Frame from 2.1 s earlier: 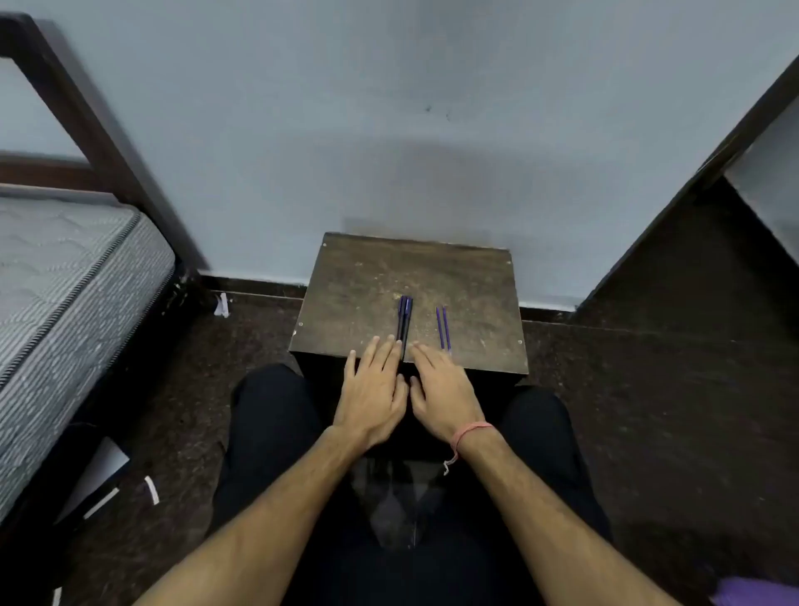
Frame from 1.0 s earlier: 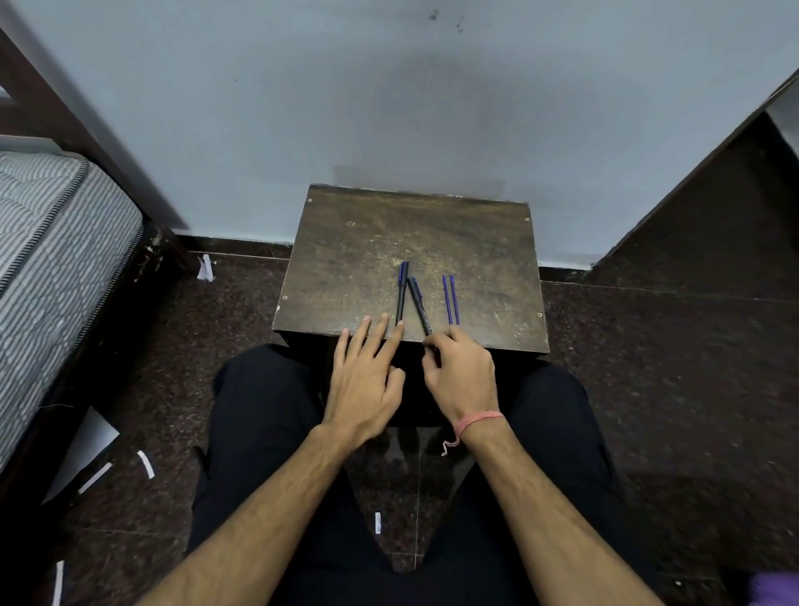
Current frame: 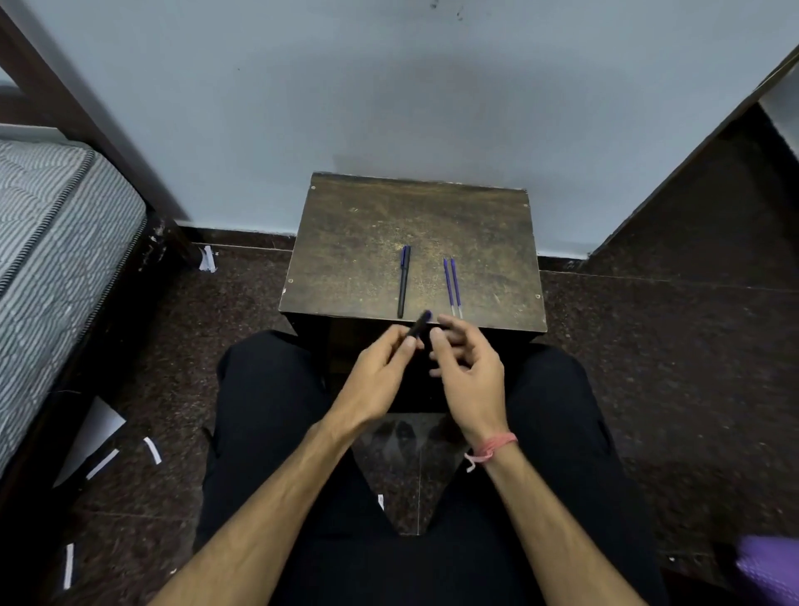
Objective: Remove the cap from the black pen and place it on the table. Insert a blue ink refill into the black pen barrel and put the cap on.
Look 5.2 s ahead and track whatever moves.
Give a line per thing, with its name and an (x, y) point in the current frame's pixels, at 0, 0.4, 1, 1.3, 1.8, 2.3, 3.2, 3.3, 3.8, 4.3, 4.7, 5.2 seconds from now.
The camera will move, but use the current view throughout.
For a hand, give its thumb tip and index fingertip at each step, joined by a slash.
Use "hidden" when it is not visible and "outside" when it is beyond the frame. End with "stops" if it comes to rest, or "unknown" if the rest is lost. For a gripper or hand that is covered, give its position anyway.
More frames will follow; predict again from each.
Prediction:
black pen barrel: (411, 334) (429, 346) (392, 293) (371, 300) (369, 298) (426, 324) (439, 327) (441, 329) (431, 337) (429, 341) (425, 345) (421, 340)
black pen cap with blue clip: (422, 320) (453, 325) (401, 275) (388, 244) (375, 246) (384, 254) stops
black and blue pen tip section: hidden hidden hidden (374, 284) (371, 281) (445, 305) (447, 306) (454, 305) (445, 314) (445, 322) (453, 312) (481, 290)
left hand: (410, 338)/(421, 351) (443, 339)/(429, 381) (390, 293)/(384, 331) (367, 305)/(372, 326) (366, 301)/(376, 322) (432, 327)/(446, 320) (439, 329)/(454, 334) (441, 332)/(454, 338) (431, 330)/(441, 346) (434, 333)/(432, 354) (430, 329)/(427, 358) (429, 320)/(438, 345)
right hand: (434, 336)/(436, 324) (448, 327)/(443, 320) (402, 274)/(394, 269) (386, 236)/(389, 233) (369, 250)/(387, 244) (435, 304)/(433, 310) (453, 300)/(443, 299) (446, 306)/(444, 299) (449, 320)/(443, 301) (445, 320)/(444, 288) (455, 322)/(453, 295) (480, 297)/(486, 279)

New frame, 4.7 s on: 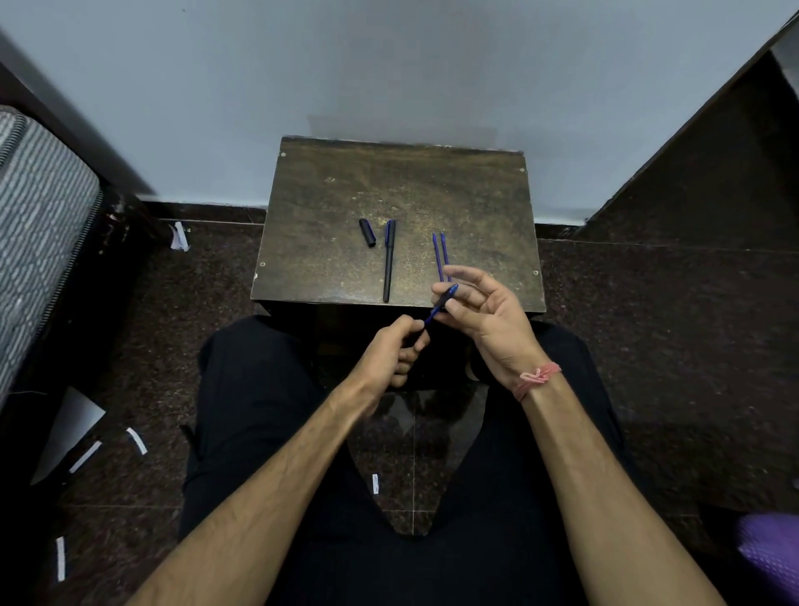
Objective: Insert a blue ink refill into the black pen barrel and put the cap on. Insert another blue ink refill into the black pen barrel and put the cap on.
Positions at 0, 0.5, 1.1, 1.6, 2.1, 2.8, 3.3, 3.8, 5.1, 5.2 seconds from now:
black pen barrel: (415, 335) (410, 330) (351, 307) (351, 306) (396, 326) (332, 302) (329, 297) (359, 295) (406, 297) (409, 300)
black and blue pen tip section: (444, 297) (475, 272) (373, 255) (371, 259) stops
blue ink refill: (429, 319) (432, 302) (354, 269) (352, 268) (420, 287) (354, 242) (337, 234) (341, 255) stops
blue ink refill: (444, 255) (444, 255) (444, 255) (444, 255) (444, 255) (444, 255) (444, 255) (444, 255) (477, 278) (475, 279)
left hand: (419, 317)/(417, 349) (418, 306)/(429, 334) (350, 285)/(363, 313) (349, 287)/(360, 314) (403, 303)/(401, 337) (322, 298)/(350, 315) (320, 294)/(346, 311) (349, 295)/(374, 313) (402, 308)/(409, 293) (407, 310)/(412, 295)
right hand: (447, 308)/(444, 278) (474, 279)/(481, 259) (372, 261)/(373, 255) (366, 249)/(374, 251) (420, 283)/(422, 274) (356, 254)/(356, 244) (343, 256)/(341, 253) (461, 283)/(454, 273) (497, 311)/(484, 308) (494, 312)/(486, 301)

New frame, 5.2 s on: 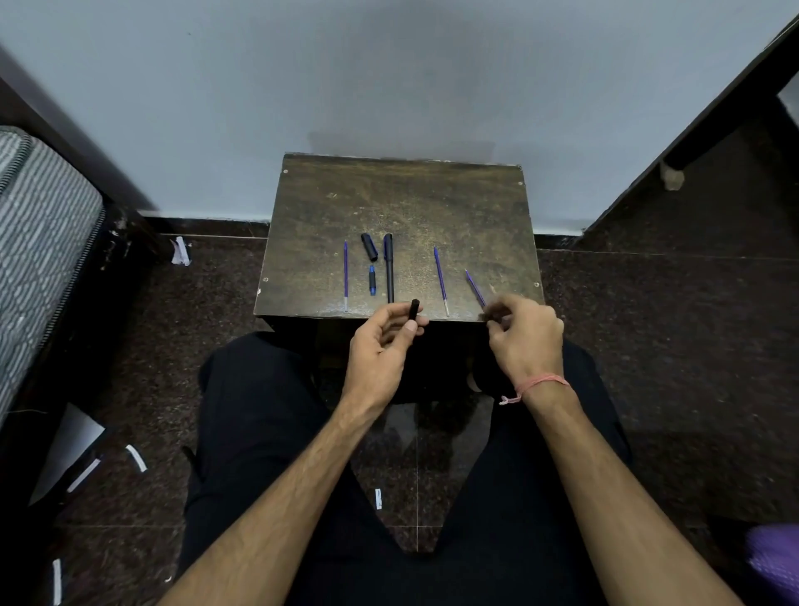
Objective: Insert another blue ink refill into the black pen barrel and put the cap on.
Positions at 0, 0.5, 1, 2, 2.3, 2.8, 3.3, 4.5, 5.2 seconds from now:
black pen barrel: (412, 314) (430, 331) (427, 334) (356, 293) (351, 293) (352, 293) (388, 308) (427, 341) (430, 339)
black and blue pen tip section: (372, 279) (372, 279) (372, 279) hidden hidden hidden (448, 293) (451, 315) (448, 320)
blue ink refill: (477, 292) (476, 285) (448, 306) (350, 275) (342, 274) (342, 274) (386, 292) (440, 333) hidden
left hand: (410, 323)/(415, 309) (429, 335)/(437, 315) (430, 336)/(437, 316) (354, 296)/(355, 286) (350, 296)/(350, 285) (351, 296)/(350, 286) (387, 310)/(390, 300) (429, 337)/(436, 327) (435, 339)/(431, 324)
right hand: (497, 324)/(488, 314) (457, 309)/(454, 291) (438, 328)/(434, 306) (368, 280)/(358, 272) (359, 290)/(362, 287) (365, 284)/(373, 287) (447, 295)/(450, 279) (453, 321)/(445, 305) (452, 314)/(447, 300)

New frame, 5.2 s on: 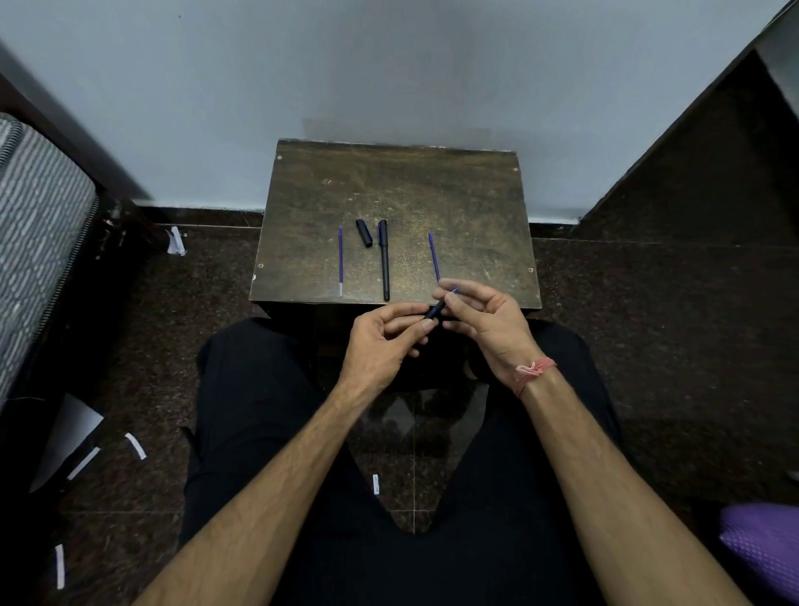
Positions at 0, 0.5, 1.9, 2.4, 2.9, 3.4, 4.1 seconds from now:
black pen barrel: (424, 322) (429, 322) (433, 321) (431, 316) (416, 299) (368, 272) (344, 281)
black and blue pen tip section: (442, 304) (445, 302) (448, 297) (441, 293) (426, 277) (368, 251) (341, 253)
left hand: (429, 323)/(425, 308) (432, 326)/(428, 311) (433, 318)/(425, 313) (440, 319)/(447, 337) (419, 304)/(438, 301) (370, 278)/(394, 287) (342, 291)/(358, 287)
right hand: (446, 298)/(441, 284) (444, 292)/(448, 304) (449, 294)/(441, 287) (439, 290)/(431, 288) (419, 280)/(416, 277) (383, 240)/(369, 231) (371, 244)/(365, 239)

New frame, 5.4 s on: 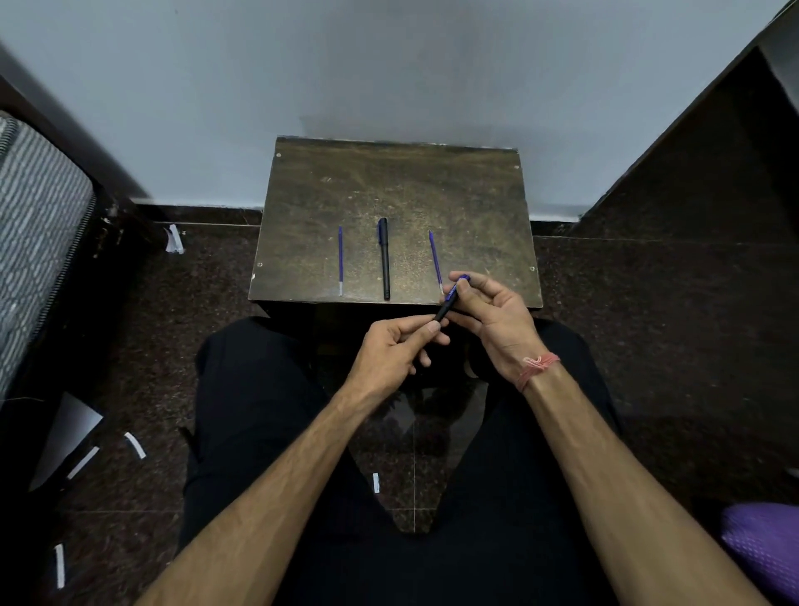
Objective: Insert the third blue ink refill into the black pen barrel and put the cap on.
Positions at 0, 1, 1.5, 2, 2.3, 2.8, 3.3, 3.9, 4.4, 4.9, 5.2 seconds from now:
black pen barrel: (439, 315) (422, 262) (401, 251) stops
black pen cap with blue clip: (457, 290) (433, 225) (396, 228) stops
black pen barrel: (386, 261) (386, 261) (386, 261) (386, 261) (382, 261) (380, 279) (406, 305) (434, 318) (397, 304) (384, 296) (381, 296)
black pen cap with blue clip: (383, 232) (383, 232) (383, 232) (383, 232) (379, 235) (370, 254) (414, 288) (451, 297) (437, 283) (371, 232) (371, 234)
black and blue pen tip section: hidden hidden hidden hidden hidden hidden hidden hidden (402, 292) (389, 282) (386, 283)
left hand: (430, 322)/(442, 320) (409, 307)/(403, 296) (394, 293)/(382, 283) (385, 293)/(373, 280) (369, 294)/(362, 280) (374, 294)/(370, 292) (410, 307)/(410, 298) (441, 309)/(421, 354) (391, 305)/(405, 332) (377, 298)/(393, 319) (375, 297)/(394, 318)
right hand: (459, 284)/(450, 279) (410, 284)/(413, 273) (404, 269)/(405, 259) (387, 263)/(395, 256) (377, 285)/(381, 286) (385, 308)/(382, 301) (433, 311)/(434, 312) (445, 303)/(439, 296) (436, 283)/(445, 270) (363, 227)/(372, 215) (363, 224)/(375, 216)

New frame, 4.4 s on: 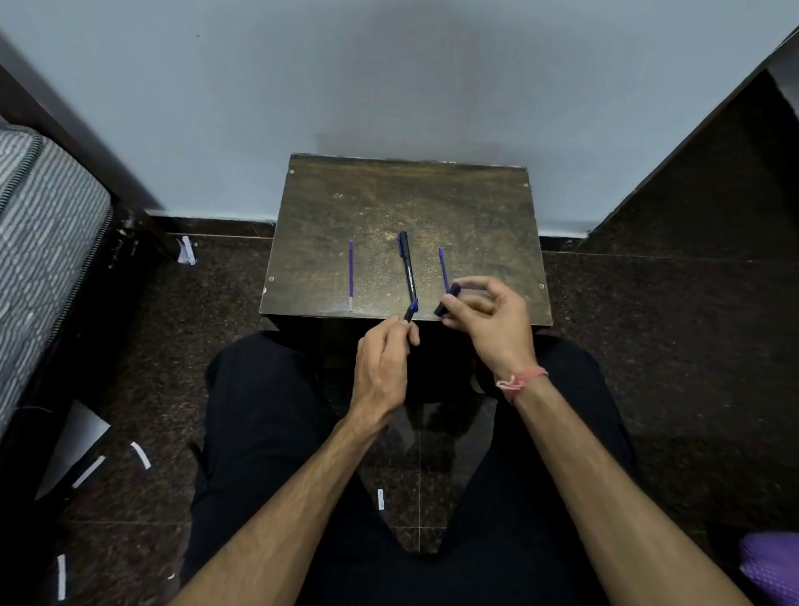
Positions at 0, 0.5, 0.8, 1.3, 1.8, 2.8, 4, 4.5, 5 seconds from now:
black pen barrel: (407, 320) (394, 312) (391, 312) (423, 333) (437, 343) (434, 337) (417, 326) (380, 306) (373, 303)
black pen cap with blue clip: (447, 300) (382, 248) stops
black and blue pen tip section: (412, 309) (399, 298) (397, 299) (438, 310) (440, 313) (445, 319) (480, 287) (392, 269) (386, 271)
left hand: (401, 322)/(415, 349) (387, 315)/(404, 336) (385, 314)/(404, 334) (428, 336)/(441, 326) (438, 339)/(454, 353) (433, 340)/(446, 343) (417, 319)/(417, 353) (378, 305)/(388, 335) (370, 299)/(384, 331)
right hand: (446, 300)/(455, 287) (374, 243)/(383, 232) (374, 240)/(385, 232) (425, 304)/(423, 311) (449, 308)/(433, 320) (441, 323)/(439, 298) (478, 295)/(484, 274) (386, 277)/(393, 265) (382, 268)/(389, 271)

